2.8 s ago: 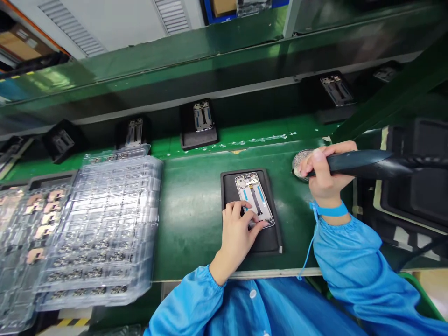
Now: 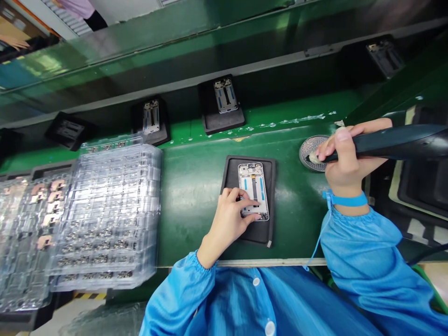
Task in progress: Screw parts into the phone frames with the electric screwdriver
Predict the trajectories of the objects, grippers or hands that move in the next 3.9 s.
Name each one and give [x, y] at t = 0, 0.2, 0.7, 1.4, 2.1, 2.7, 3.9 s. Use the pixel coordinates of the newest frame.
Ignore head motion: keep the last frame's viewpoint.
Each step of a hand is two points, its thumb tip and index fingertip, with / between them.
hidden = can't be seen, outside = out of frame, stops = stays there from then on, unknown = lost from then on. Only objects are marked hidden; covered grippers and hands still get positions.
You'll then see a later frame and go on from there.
dark electric screwdriver: [384, 144] [391, 141] [434, 125] [414, 123] [383, 166] [353, 176] [372, 182]
black tray with phone frame: [249, 199] [250, 199] [263, 183] [265, 181] [268, 181] [270, 181] [254, 188]
left hand: [256, 215]/[261, 205] [256, 215]/[257, 203] [269, 196]/[267, 176] [274, 193]/[269, 169] [273, 192]/[272, 172] [275, 192]/[273, 172] [264, 228]/[257, 192]
right hand: [339, 131]/[350, 137] [349, 129]/[360, 134] [387, 110]/[389, 123] [369, 112]/[376, 124] [340, 160]/[340, 164] [306, 180]/[314, 179] [331, 173]/[342, 175]

